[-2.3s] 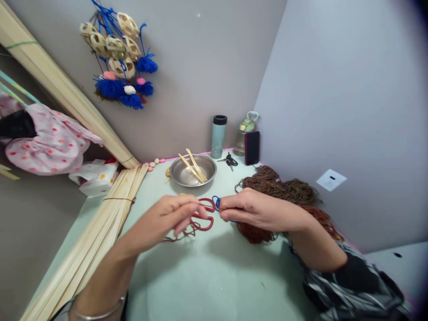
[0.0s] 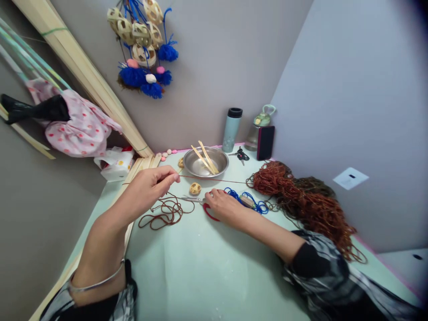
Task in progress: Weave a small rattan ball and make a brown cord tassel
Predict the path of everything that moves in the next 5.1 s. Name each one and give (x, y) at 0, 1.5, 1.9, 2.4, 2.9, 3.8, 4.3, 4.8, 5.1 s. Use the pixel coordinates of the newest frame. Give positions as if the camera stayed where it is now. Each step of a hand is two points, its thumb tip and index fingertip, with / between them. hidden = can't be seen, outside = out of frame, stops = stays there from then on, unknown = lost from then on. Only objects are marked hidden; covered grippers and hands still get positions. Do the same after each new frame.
red-handled scissors: (205, 204) (252, 255) (250, 250) stops
length of brown cord: (169, 208) (174, 214) (161, 206) (165, 202) (184, 210) (199, 209) (203, 207) (195, 178) (203, 184)
left hand: (178, 175)/(177, 184) (185, 195)/(182, 208) (150, 166)/(155, 174) (171, 164)/(177, 161) (203, 167)/(203, 164) (221, 177)/(221, 179) (224, 179)/(227, 179) (190, 177)/(188, 191) (198, 182)/(194, 195)
right hand: (217, 205)/(209, 202) (240, 236)/(235, 236) (200, 215)/(201, 218) (275, 144)/(282, 161) (222, 176)/(220, 175) (216, 184)/(220, 189) (222, 179)/(215, 178) (287, 131)/(291, 141) (273, 140)/(274, 147)

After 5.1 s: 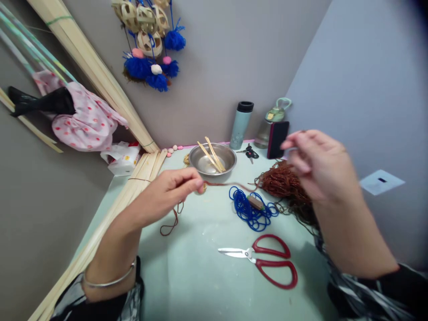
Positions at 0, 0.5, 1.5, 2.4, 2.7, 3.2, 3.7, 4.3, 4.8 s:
length of brown cord: (209, 184) (224, 189) (221, 176) (222, 171) (219, 169) (207, 198) (225, 206) (234, 193) (265, 152)
left hand: (202, 181)/(199, 195) (212, 188)/(208, 204) (192, 183)/(183, 200) (177, 176)/(174, 190) (154, 165)/(153, 176) (169, 152)/(162, 159) (233, 182)/(228, 180) (245, 202)/(234, 189) (164, 178)/(159, 176)
right hand: (291, 136)/(291, 144) (236, 174)/(237, 184) (258, 160)/(259, 168) (255, 161)/(257, 169) (255, 162)/(257, 170) (231, 185)/(231, 192) (232, 184)/(231, 179) (242, 180)/(247, 181) outside

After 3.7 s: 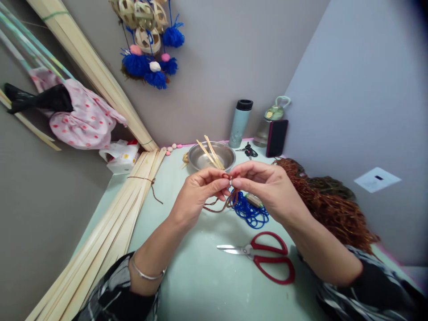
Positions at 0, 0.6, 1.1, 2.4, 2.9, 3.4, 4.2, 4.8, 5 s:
length of brown cord: (224, 203) (233, 190) (264, 150) (257, 139) (206, 206) (225, 202) (232, 196) (262, 150) (266, 150)
left hand: (232, 179)/(227, 177) (243, 199)/(232, 186) (163, 176)/(158, 174) (124, 148)/(125, 159) unknown
right hand: (231, 182)/(230, 176) (241, 178)/(246, 178) outside/(426, 106) (399, 120)/(404, 118) (294, 151)/(295, 152) (232, 188)/(235, 180) (255, 166)/(261, 161) (319, 129)/(337, 125) (329, 128)/(355, 118)

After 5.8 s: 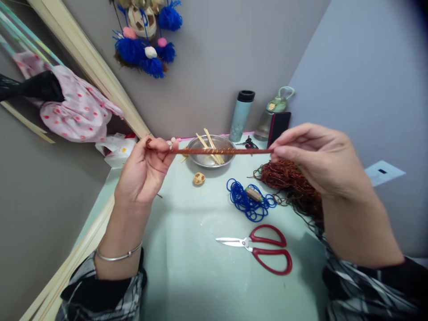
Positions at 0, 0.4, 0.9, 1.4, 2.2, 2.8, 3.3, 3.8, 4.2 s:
length of brown cord: (217, 152) (220, 189) (223, 192) (235, 170) (226, 158) (225, 183) (225, 186) (225, 168) (223, 190)
left hand: (155, 128)/(156, 148) (224, 166)/(221, 162) (235, 174)/(228, 176) (232, 177)/(229, 173) (203, 158)/(206, 157) (229, 171)/(224, 170) (232, 181)/(222, 175) (223, 169)/(222, 170) (220, 188)/(222, 186)
right hand: (273, 150)/(279, 144) (238, 179)/(235, 162) (230, 182)/(227, 170) (247, 162)/(252, 156) (252, 156)/(258, 152) (229, 178)/(234, 175) (227, 186)/(225, 181) (233, 169)/(238, 166) (232, 195)/(235, 192)

